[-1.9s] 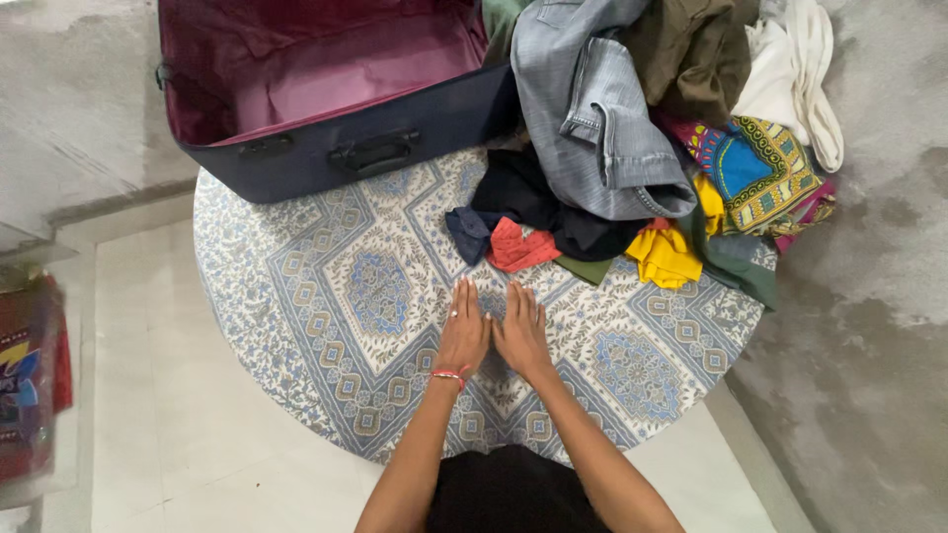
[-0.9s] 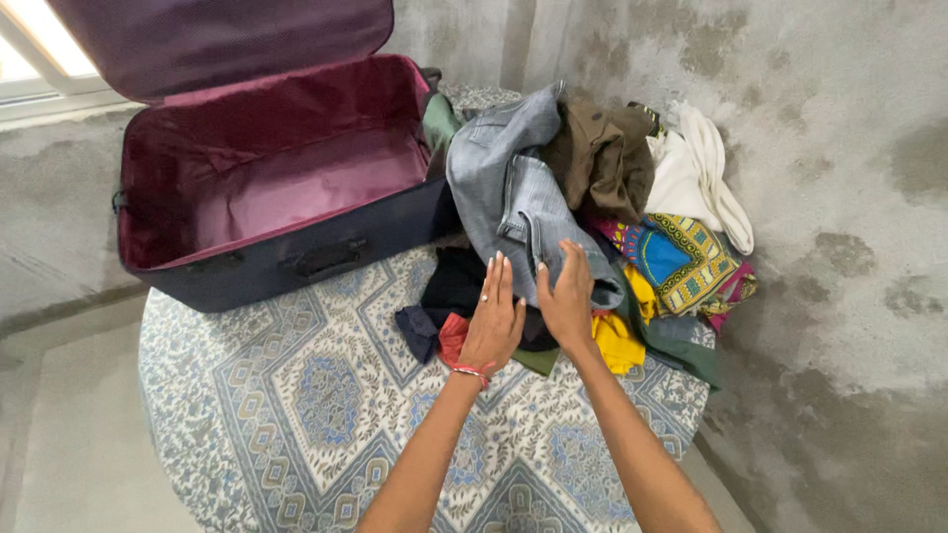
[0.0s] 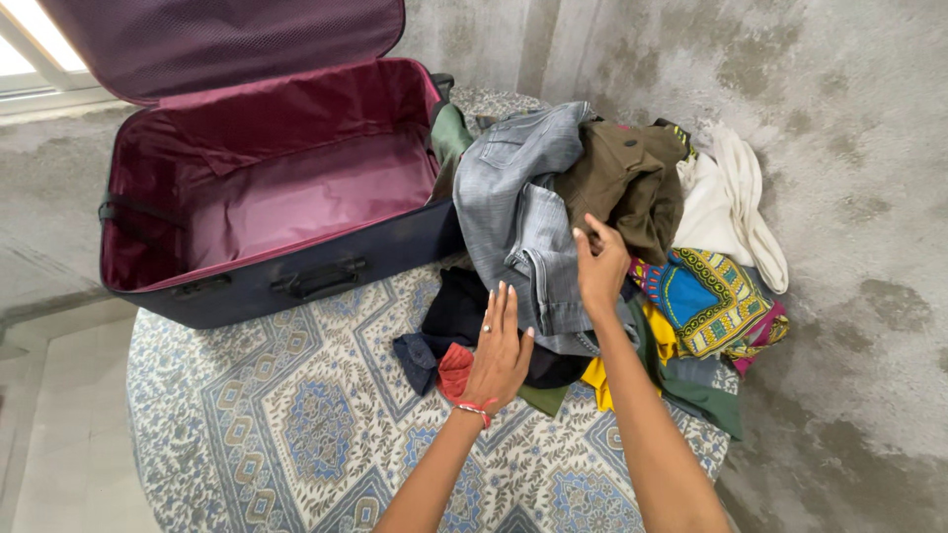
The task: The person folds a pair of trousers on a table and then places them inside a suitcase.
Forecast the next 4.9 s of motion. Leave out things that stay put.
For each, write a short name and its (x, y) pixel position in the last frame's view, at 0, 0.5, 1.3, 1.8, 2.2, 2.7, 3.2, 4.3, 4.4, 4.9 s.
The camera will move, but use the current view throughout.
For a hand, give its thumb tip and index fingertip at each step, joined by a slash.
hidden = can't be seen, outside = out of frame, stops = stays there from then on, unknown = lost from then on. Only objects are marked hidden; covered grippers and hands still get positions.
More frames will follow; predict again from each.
olive green cargo trousers: (628, 185) (630, 181) (574, 321) (543, 345) (519, 377) (518, 384) (495, 389) (440, 447) (453, 444) (435, 473)
grey-blue denim jeans: (521, 219) (521, 219) (521, 219) (521, 219) (521, 219) (521, 219) (521, 219) (521, 219) (521, 219) (387, 358)
left hand: (530, 331)/(507, 290) (522, 339)/(497, 298) (461, 394)/(471, 387) (430, 447)/(430, 425) (392, 472)/(392, 448) (404, 471)/(414, 457) (370, 414)/(367, 401) (362, 530)/(387, 500) (379, 519)/(395, 499) (392, 418)/(388, 401)
right hand: (578, 234)/(588, 217) (594, 219)/(602, 202) (455, 448)/(460, 448) (515, 443)/(502, 442) (526, 449)/(504, 440) (516, 457)/(508, 439) (439, 455)/(443, 438) (390, 463)/(461, 452) (417, 478)/(466, 455) (404, 509)/(444, 498)

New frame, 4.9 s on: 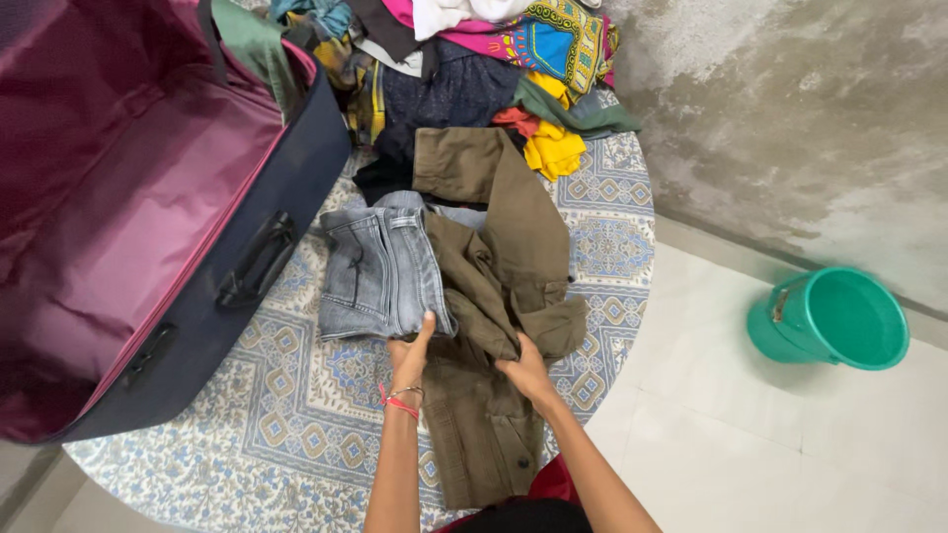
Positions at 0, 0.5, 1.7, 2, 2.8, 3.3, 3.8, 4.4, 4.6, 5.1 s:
olive green cargo trousers: (496, 318) (496, 319) (494, 265) (503, 228) (542, 271) (521, 268) (527, 268) (516, 289) (513, 285) (521, 289)
grey-blue denim jeans: (385, 274) (383, 275) outside outside (452, 18) (463, 26) (469, 18) stops
left hand: (429, 318)/(405, 321) (388, 299)/(387, 320) outside outside (391, 8)/(393, 30) (473, 191)/(441, 166) (493, 293)/(444, 283) (472, 330)/(438, 332) (474, 338)/(437, 341) (492, 348)/(457, 370)
right hand: (498, 361)/(513, 331) (517, 361)/(526, 341) (519, 316)/(501, 314) (526, 269)/(516, 265) (570, 289)/(553, 288) (544, 302)/(525, 301) (540, 307)/(529, 300) (535, 312)/(523, 311) (534, 307)/(523, 309) (538, 306)/(530, 306)

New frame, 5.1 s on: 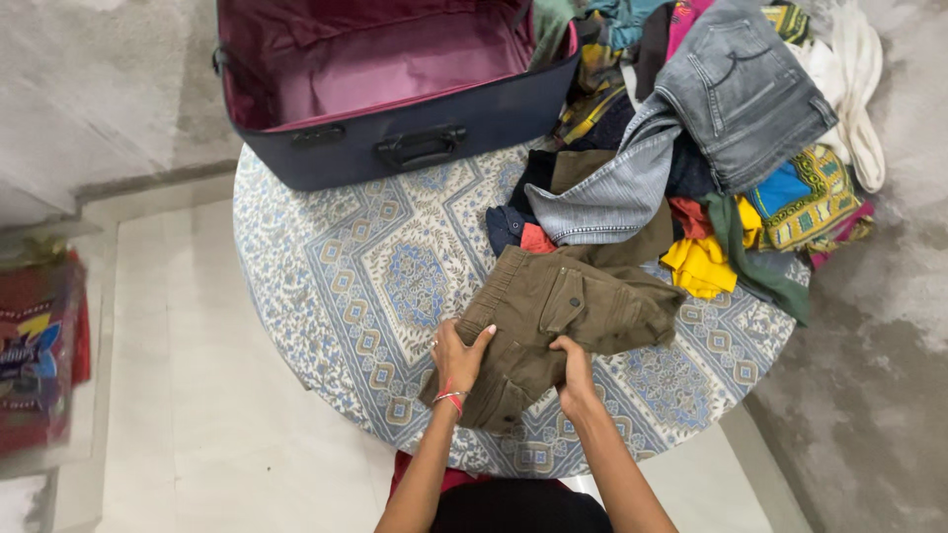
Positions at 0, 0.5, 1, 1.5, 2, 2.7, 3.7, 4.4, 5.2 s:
olive green cargo trousers: (555, 318) (555, 310) (552, 305) (565, 301) (559, 301) (548, 303) (500, 326) (491, 286) (487, 286)
grey-blue denim jeans: (718, 111) (718, 111) (718, 111) (743, 75) (724, 101) stops
left hand: (493, 329)/(459, 320) (493, 334)/(456, 327) (487, 325)/(452, 317) (489, 323)/(459, 317) (487, 321)/(456, 314) (484, 317)/(452, 305) (395, 289)/(372, 290) (390, 266)/(361, 258) (378, 347)/(384, 370)
right hand: (555, 342)/(551, 341) (571, 325)/(572, 380) (614, 240)/(609, 248) (735, 27)/(716, 36) (638, 183)/(644, 158) (629, 271)/(647, 281) (562, 337)/(590, 328) (656, 215)/(645, 208) (573, 316)/(581, 307)

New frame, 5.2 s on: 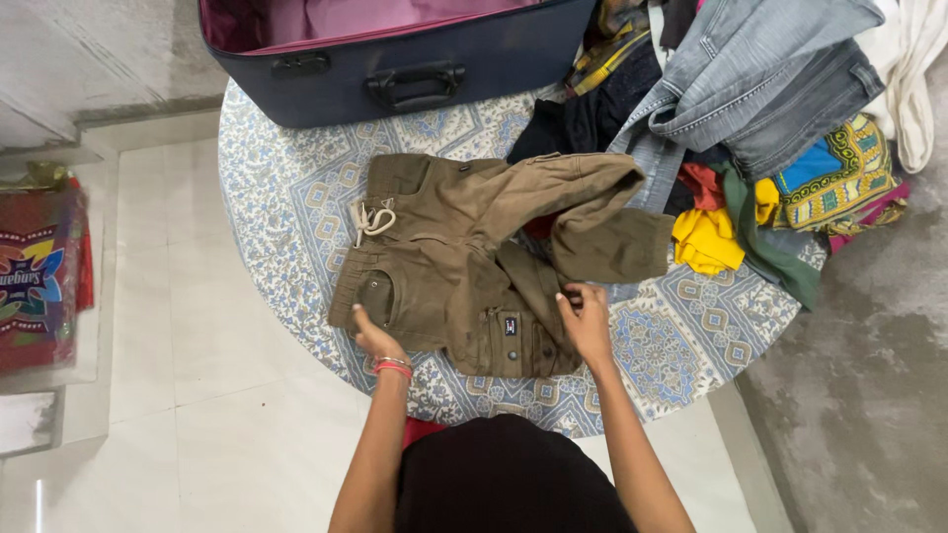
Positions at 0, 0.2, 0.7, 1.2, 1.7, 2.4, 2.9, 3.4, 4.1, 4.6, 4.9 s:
olive green cargo trousers: (474, 255) (480, 254) (472, 257) (476, 252) (478, 258) (430, 254) (448, 235) (464, 232) (467, 244) (474, 230) (472, 229)
grey-blue denim jeans: (763, 81) (763, 81) (763, 81) (763, 81) (763, 81) (718, 104) (766, 55) (751, 85) (782, 47) (777, 60) (777, 60)
left hand: (356, 306)/(363, 329) (374, 306)/(371, 315) (368, 290)/(333, 289) (563, 286)/(534, 253) (546, 262)/(530, 258) (426, 240)/(442, 235) (443, 232)/(465, 226) (466, 222)/(478, 220) (504, 233)/(509, 230) (511, 222)/(511, 215) (530, 246)/(513, 229)
right hand: (560, 295)/(569, 286) (562, 294)/(574, 285) (558, 295)/(569, 295) (585, 288)/(597, 271) (558, 296)/(559, 284) (594, 281)/(612, 282) (784, 56)/(775, 57) (651, 163)/(707, 98) (724, 93)/(755, 29) (615, 213)/(634, 205) (557, 270)/(566, 268)

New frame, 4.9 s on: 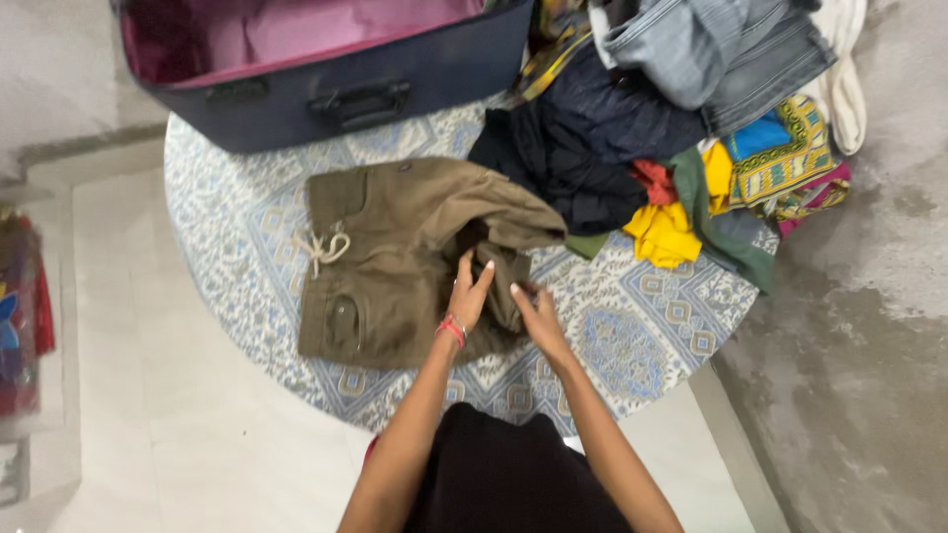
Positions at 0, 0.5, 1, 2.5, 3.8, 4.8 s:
olive green cargo trousers: (430, 255) (430, 254) (430, 261) (387, 266) (379, 270) (382, 283)
left hand: (489, 266)/(472, 249) (417, 283)/(424, 278) (337, 299)/(304, 289) (403, 310)/(397, 280) (427, 285)/(421, 283) (461, 315)/(477, 321)
right hand: (518, 288)/(528, 283) (524, 307)/(526, 303) (541, 306)/(549, 306) (452, 317)/(491, 308) (473, 318)/(481, 343) (492, 314)/(486, 306)

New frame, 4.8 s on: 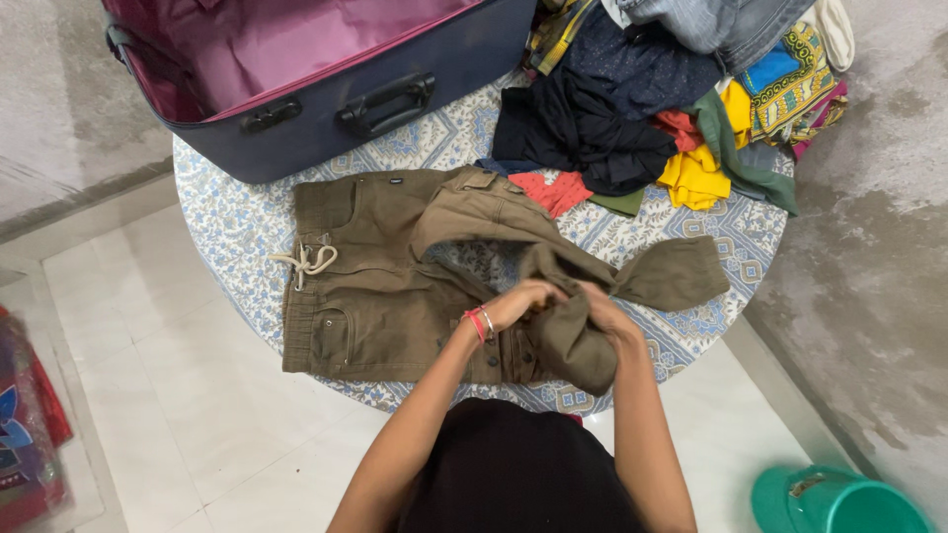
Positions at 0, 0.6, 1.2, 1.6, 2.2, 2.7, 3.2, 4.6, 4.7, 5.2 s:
olive green cargo trousers: (452, 281) (465, 276) (469, 273) (474, 269) (452, 262) (456, 266) (467, 252) stops
left hand: (546, 294)/(560, 297) (418, 229)/(419, 227) (456, 245)/(461, 247) (466, 248)/(461, 243) (427, 235)/(428, 229) (493, 284)/(481, 272) (476, 271)/(463, 246) (539, 322)/(542, 273) (527, 323)/(530, 275) (533, 323)/(535, 276)
right hand: (568, 288)/(555, 283) (666, 306)/(644, 307) (632, 238)/(644, 271) (586, 237)/(588, 241) (607, 212)/(613, 218) (604, 280)/(604, 285) (717, 275)/(728, 269) (711, 242)/(718, 242) (715, 241)/(722, 240) (711, 244)/(736, 241)

